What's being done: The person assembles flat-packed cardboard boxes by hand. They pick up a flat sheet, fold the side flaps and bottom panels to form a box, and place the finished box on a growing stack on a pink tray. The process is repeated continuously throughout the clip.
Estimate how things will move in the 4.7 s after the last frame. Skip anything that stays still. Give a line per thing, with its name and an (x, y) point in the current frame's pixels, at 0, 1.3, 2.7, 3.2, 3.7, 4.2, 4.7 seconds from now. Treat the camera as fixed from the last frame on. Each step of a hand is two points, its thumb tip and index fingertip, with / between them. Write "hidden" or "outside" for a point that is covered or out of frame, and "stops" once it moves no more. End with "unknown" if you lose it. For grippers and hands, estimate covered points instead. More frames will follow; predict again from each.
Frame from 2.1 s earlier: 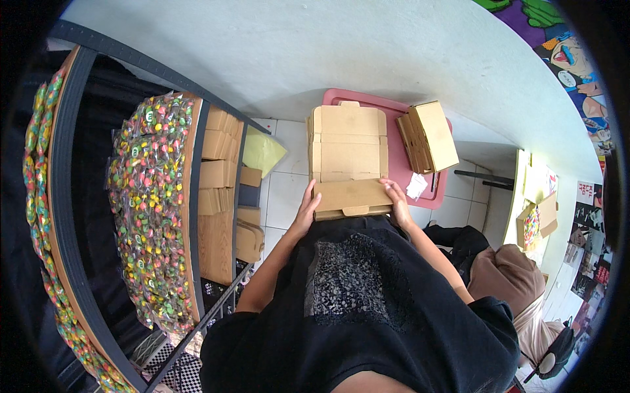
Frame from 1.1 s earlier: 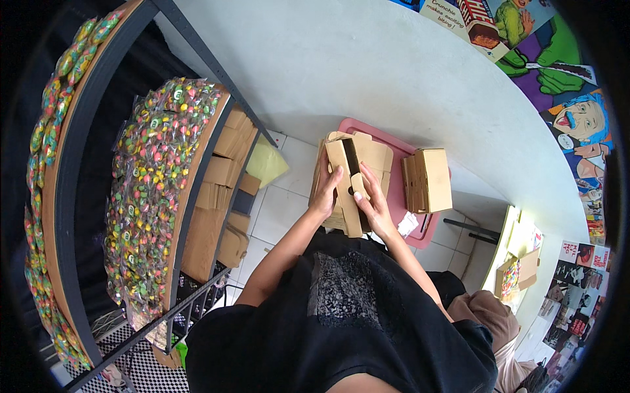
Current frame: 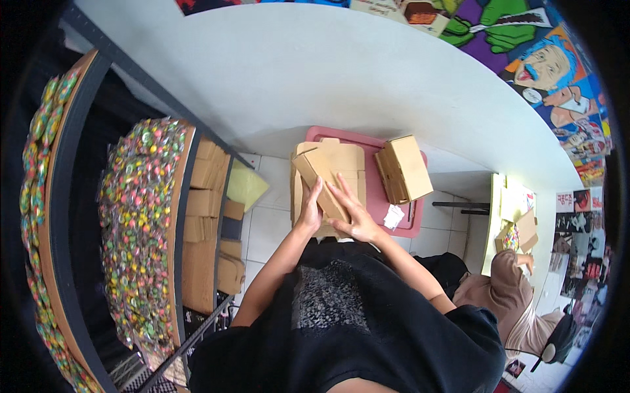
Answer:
brown cardboard box: (323, 185) (417, 163) stops
brown cardboard box: (343, 167) (328, 182) (328, 180) (329, 182) (328, 183) (325, 180) (322, 173)
left hand: (318, 178)/(312, 167) (314, 222)/(314, 217) (301, 201)/(292, 194) (297, 209)/(291, 192) (307, 226)/(305, 221) (308, 216)/(301, 215) (307, 209)/(295, 206)
right hand: (333, 223)/(332, 182) (341, 223)/(339, 215) (340, 217)/(337, 214) (365, 224)/(359, 213) (350, 214)/(352, 214) (350, 214)/(350, 209) (353, 206)/(352, 197)

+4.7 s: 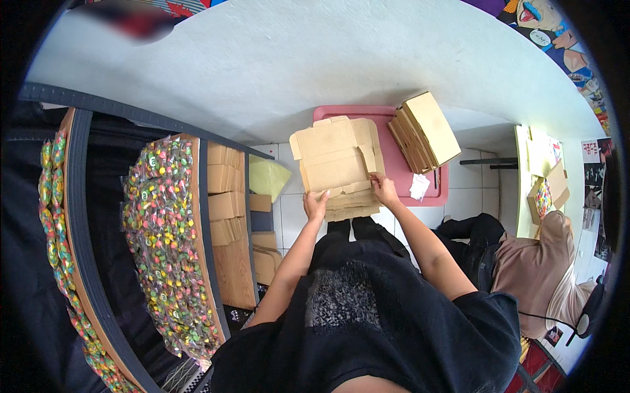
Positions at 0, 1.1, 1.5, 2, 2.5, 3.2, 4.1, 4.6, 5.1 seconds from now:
brown cardboard box: (332, 157) (332, 156) (328, 164) (303, 167) (333, 168) (336, 171) (346, 170) (332, 164) (339, 177)
left hand: (328, 193)/(316, 191) (323, 190)/(306, 179) (315, 184)/(296, 188) (320, 188)/(311, 190) (338, 192)/(326, 193) (339, 196)/(326, 199) (342, 195)/(328, 196) (337, 187)/(320, 187) (337, 179)/(297, 159)
right hand: (374, 181)/(372, 172) (362, 191)/(362, 187) (360, 202)/(360, 197) (340, 201)/(337, 193) (354, 195)/(355, 189) (327, 149)/(322, 142) (366, 149)/(372, 138) (352, 151)/(350, 139) (357, 161)/(353, 147)

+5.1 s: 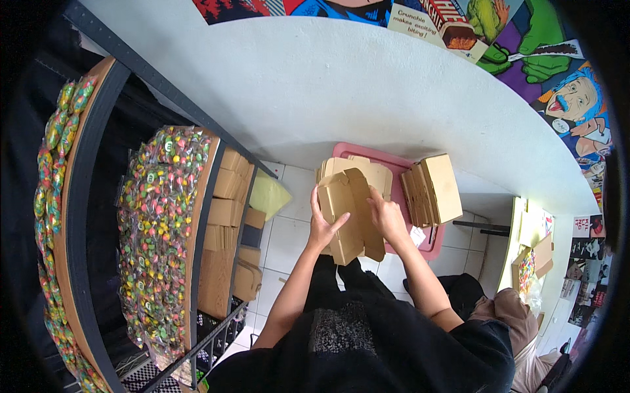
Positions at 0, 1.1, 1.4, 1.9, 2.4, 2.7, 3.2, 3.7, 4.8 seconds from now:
brown cardboard box: (350, 215) (345, 251) (335, 251) (321, 249) (321, 246) (320, 246) (324, 243) (320, 260) (324, 247)
left hand: (348, 216)/(314, 188) (319, 226)/(319, 221) (311, 214)/(311, 213) (300, 230)/(303, 218) (297, 231)/(298, 216) (293, 213)/(298, 212) (293, 215)/(297, 219) (294, 235)/(298, 230) (313, 227)/(317, 218)
right hand: (371, 204)/(371, 190) (352, 244)/(356, 219) (356, 251)/(354, 239) (363, 278)/(353, 256) (351, 256)/(360, 261) (356, 265)/(354, 273) (364, 248)/(356, 253) (363, 258)/(353, 249) (327, 259)/(324, 232)

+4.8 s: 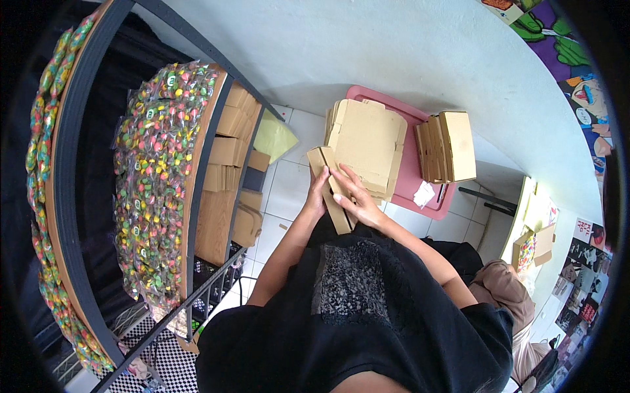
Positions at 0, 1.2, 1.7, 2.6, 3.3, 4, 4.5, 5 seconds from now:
brown cardboard box: (332, 190) (342, 178) (387, 136) (462, 143) stops
left hand: (322, 167)/(326, 160) (339, 160)/(341, 154) (356, 124)/(354, 115) (325, 166)/(321, 157) (323, 168)/(325, 163) (332, 171)/(338, 166) (346, 181)/(347, 174) (355, 186)/(355, 181)
right hand: (336, 201)/(333, 172) (339, 184)/(339, 161) (414, 166)/(417, 154) (374, 186)/(372, 173) (364, 190)/(363, 183) (372, 177)/(370, 173) (372, 172)/(368, 166) (400, 195)/(398, 186)

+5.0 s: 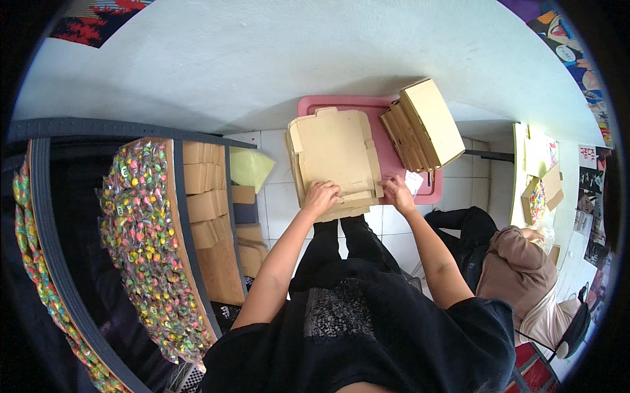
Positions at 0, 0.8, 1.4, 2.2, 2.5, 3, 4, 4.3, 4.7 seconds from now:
brown cardboard box: (335, 155) (332, 152) (332, 151) (331, 150) (331, 153) (293, 165) (323, 194) (316, 183) (317, 181)
left hand: (338, 200)/(336, 195) (337, 187)/(331, 184) (313, 190)/(313, 183) (320, 191)/(316, 189) (317, 193)/(313, 188) (293, 180)/(289, 179) (322, 186)/(314, 182) (311, 181)/(303, 180) (313, 181)/(306, 180)
right hand: (388, 191)/(383, 183) (366, 183)/(368, 180) (368, 180)/(371, 178) (369, 183)/(370, 177) (365, 190)/(367, 188) (321, 209)/(315, 201) (326, 152)/(328, 150) (353, 169)/(355, 169) (352, 181)/(354, 172)

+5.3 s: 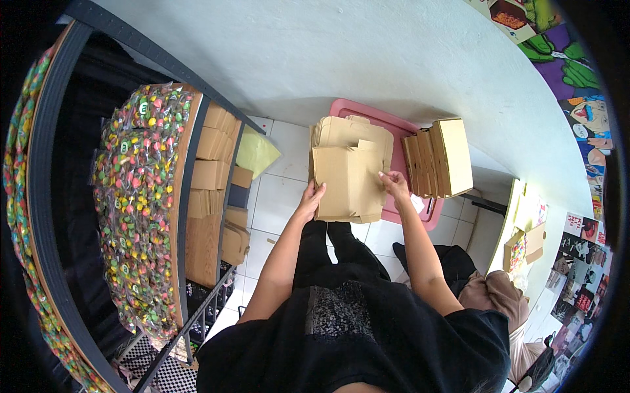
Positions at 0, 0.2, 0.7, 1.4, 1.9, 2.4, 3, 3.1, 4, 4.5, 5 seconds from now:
brown cardboard box: (348, 182) (344, 181) (349, 175) (355, 171) (358, 173) (357, 174) (358, 173) (359, 175) (349, 161) stops
left hand: (325, 183)/(324, 177) (320, 182)/(321, 177) (330, 176)/(323, 167) (351, 174)/(332, 160) (344, 173)/(325, 160) (348, 174)/(330, 161) (351, 176)/(332, 163) (353, 176)/(334, 163) (350, 164)/(322, 153) (349, 168)/(323, 150) (346, 170)/(320, 154)
right hand: (379, 173)/(384, 172) (381, 173)/(380, 174) (371, 174)/(369, 167) (358, 170)/(376, 147) (381, 142)/(375, 132) (369, 141)/(364, 136) (358, 140)/(361, 134) (350, 142)/(357, 131) (379, 198)/(368, 170) (385, 195)/(379, 178) (385, 186)/(386, 182)

